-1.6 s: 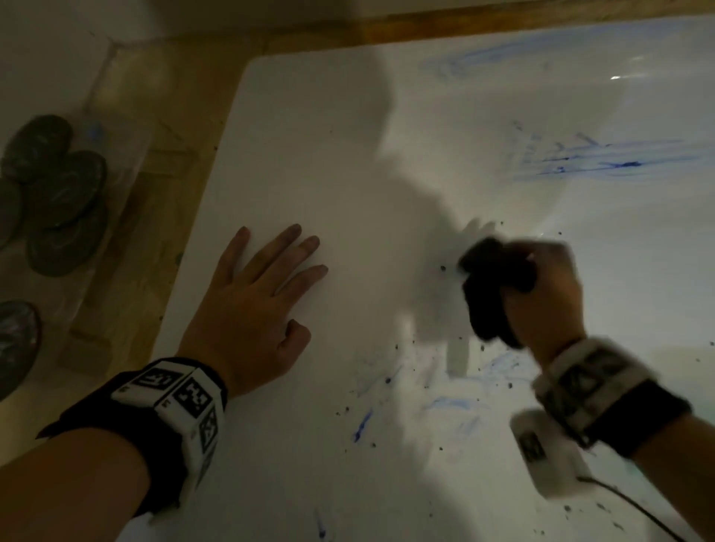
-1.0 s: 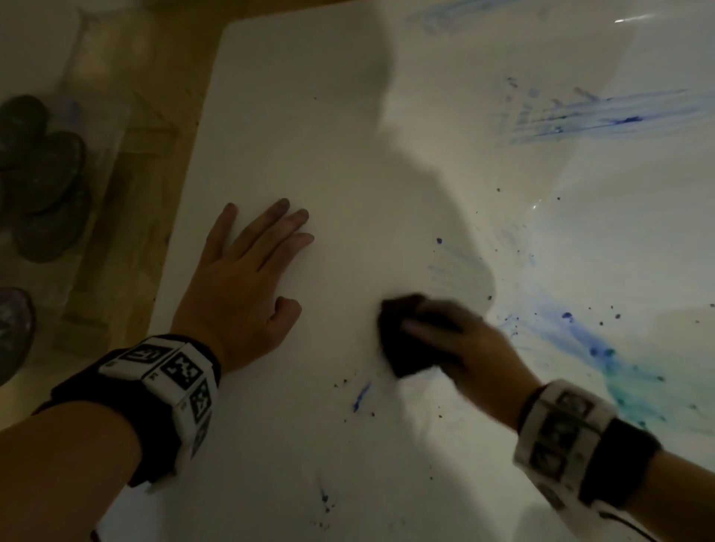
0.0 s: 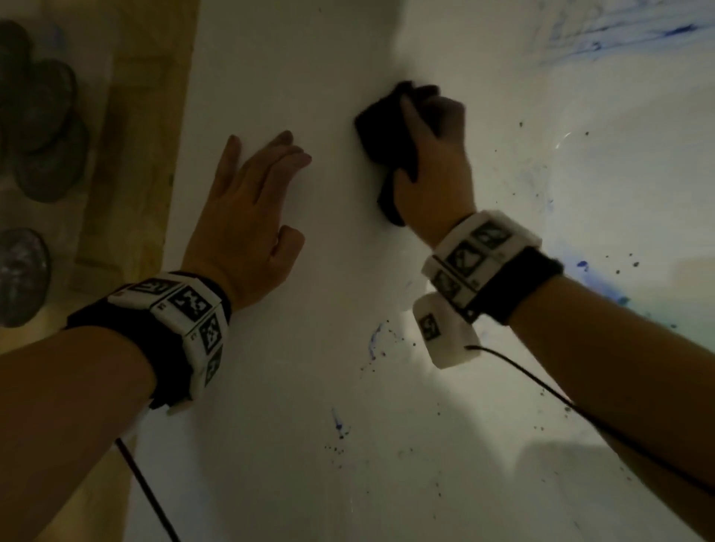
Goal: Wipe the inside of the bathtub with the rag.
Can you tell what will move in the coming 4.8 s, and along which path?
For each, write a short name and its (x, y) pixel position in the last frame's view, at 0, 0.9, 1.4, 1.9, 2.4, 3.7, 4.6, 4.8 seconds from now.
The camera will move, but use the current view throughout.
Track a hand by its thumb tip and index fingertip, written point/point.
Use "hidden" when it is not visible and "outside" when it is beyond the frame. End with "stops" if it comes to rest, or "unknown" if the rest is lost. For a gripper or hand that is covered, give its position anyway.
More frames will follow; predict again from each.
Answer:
black rag: (393, 136) (373, 303) (339, 405) (424, 290) (324, 421) (400, 257) (470, 193) (481, 149)
left hand: (288, 226)/(300, 157) (300, 224)/(314, 174) (299, 220)/(315, 170) (299, 219)/(315, 170) (299, 219)/(316, 171) (298, 221)/(317, 172) (299, 223)/(318, 176) (298, 223)/(318, 179)
right hand: (394, 149)/(401, 92) (396, 343)/(366, 296) (334, 458)/(332, 392) (418, 289)/(430, 251) (323, 459)/(313, 402) (404, 277)/(407, 224) (467, 189)/(483, 162) (478, 109)/(486, 124)

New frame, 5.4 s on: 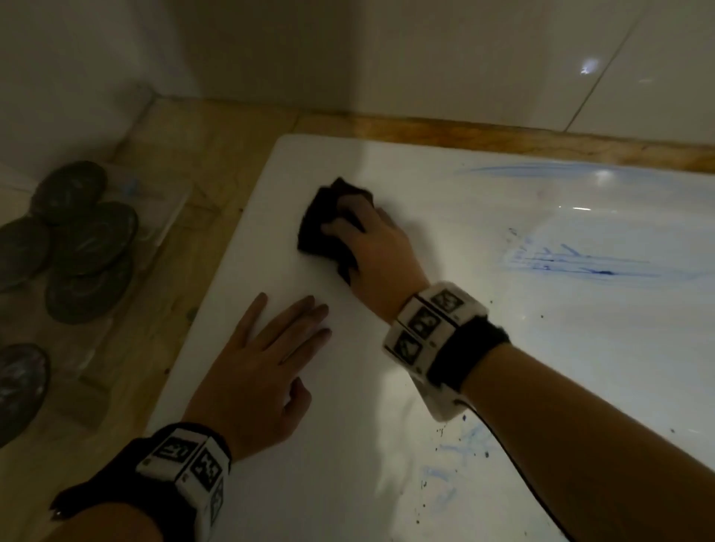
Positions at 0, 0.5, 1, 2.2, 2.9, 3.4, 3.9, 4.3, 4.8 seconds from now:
black rag: (331, 224) (377, 187) (406, 353) (440, 185) (369, 248) (386, 269) (402, 169) (400, 314) (608, 268)
right hand: (347, 276)/(330, 242) (387, 209)/(367, 172) (391, 377)/(396, 348) (444, 190)/(440, 167) (379, 259)/(356, 237) (399, 320)/(379, 260) (407, 206)/(396, 149) (418, 355)/(387, 313) (592, 277)/(633, 267)

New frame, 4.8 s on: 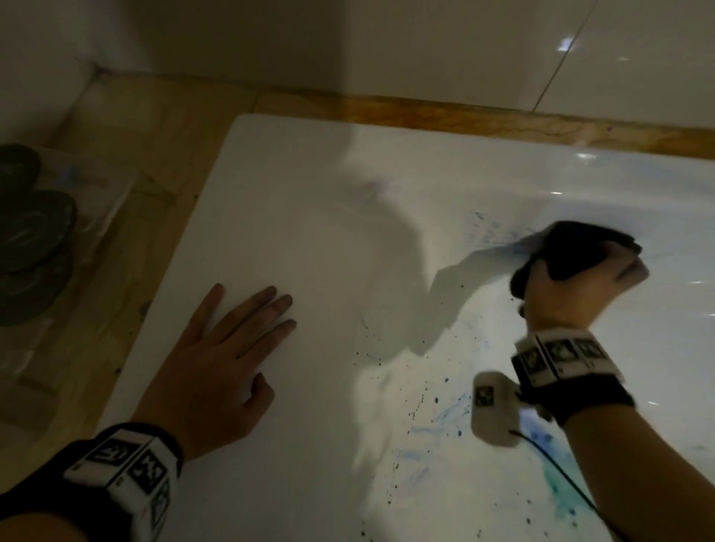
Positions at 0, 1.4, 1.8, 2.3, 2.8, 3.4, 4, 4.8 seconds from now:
black rag: (572, 253) (406, 216) (354, 367) (381, 331) (390, 271) (337, 455) (396, 454) (258, 514)
left hand: (264, 373)/(290, 325) (264, 373)/(289, 325) (262, 373)/(287, 325) (263, 373)/(287, 325) (264, 371)/(287, 324) (263, 371)/(288, 322) (267, 376)/(289, 325) outside/(233, 461)
right hand: (556, 262)/(595, 251) (403, 230)/(403, 206) (358, 385)/(344, 359) (372, 345)/(373, 316) (382, 284)/(384, 257) (321, 483)/(322, 452) (387, 437)/(391, 422) outside/(242, 538)

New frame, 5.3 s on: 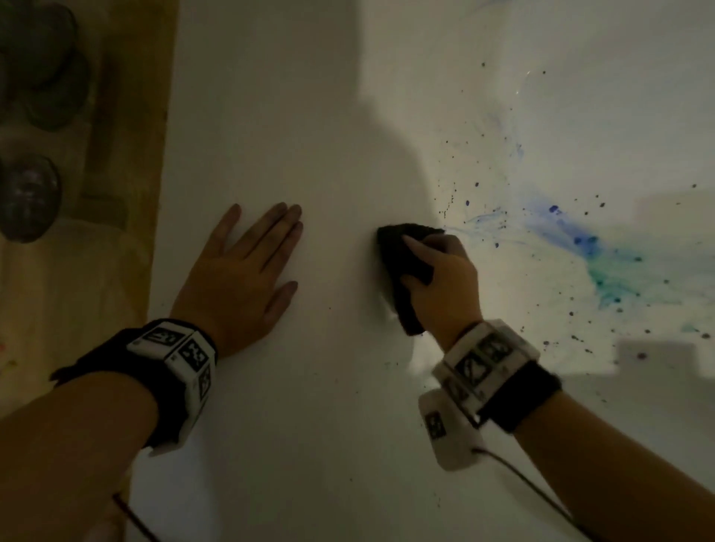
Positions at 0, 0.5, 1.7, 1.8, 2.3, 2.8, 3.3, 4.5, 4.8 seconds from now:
black rag: (404, 268) (413, 279) (357, 447) (385, 390) outside (444, 364) outside (469, 286) (395, 293)
left hand: (293, 278)/(290, 226) (291, 274)/(292, 221) (287, 273)/(294, 221) (286, 273)/(294, 222) (287, 274)/(295, 222) (288, 275)/(297, 220) (353, 324)/(319, 229) (366, 197)/(359, 142) (366, 195)/(354, 149)
right hand: (409, 271)/(407, 233) (413, 283)/(412, 245) (372, 443)/(354, 428) (390, 383)/(381, 380) (402, 540)/(393, 534) (456, 368)/(445, 350) outside (472, 279)/(476, 274) (409, 294)/(396, 279)

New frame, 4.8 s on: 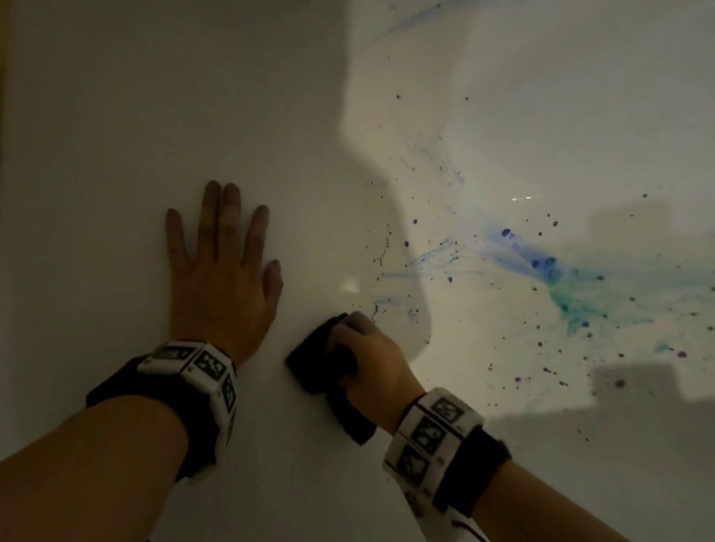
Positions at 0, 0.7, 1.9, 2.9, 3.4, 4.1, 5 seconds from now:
black rag: (326, 365) (322, 293) (415, 177) (400, 42) outside (346, 88) outside
left hand: (273, 261)/(254, 208) (272, 261)/(254, 209) (283, 261)/(267, 206) (283, 196)/(211, 62) (285, 176)/(169, 24) (285, 173)/(163, 22) (294, 178)/(172, 29)
right hand: (343, 364)/(326, 348) (338, 295)/(321, 279) (410, 153)/(420, 156) (399, 61)/(401, 36) outside (390, 129)/(364, 112) (566, 8)/outside

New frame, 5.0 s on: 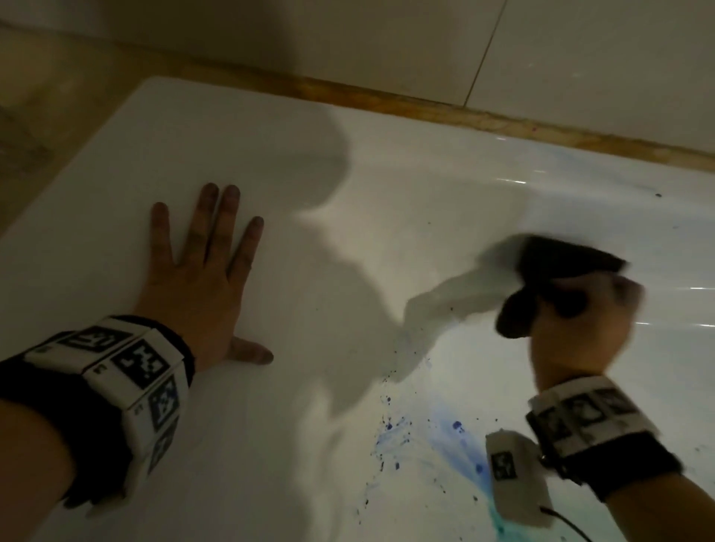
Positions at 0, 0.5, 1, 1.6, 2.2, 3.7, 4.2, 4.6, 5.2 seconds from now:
black rag: (555, 276) (451, 263) (339, 426) (303, 402) (476, 501) (402, 322) (379, 410) (429, 332) (470, 371)
left hand: (290, 348)/(242, 205) (276, 375)/(251, 232) (298, 346)/(242, 200) (294, 347)/(254, 203) (492, 500)/(465, 480) (400, 344)/(413, 326) (394, 436)/(405, 411) (415, 354)/(438, 330) (457, 385)/(470, 374)
right hand: (544, 300)/(547, 286) (449, 275)/(453, 263) (357, 437)/(340, 435) (314, 435)/(293, 407) (466, 501)/(484, 442) outside/(543, 524) outside/(533, 521) outside/(470, 521) outside/(468, 519)

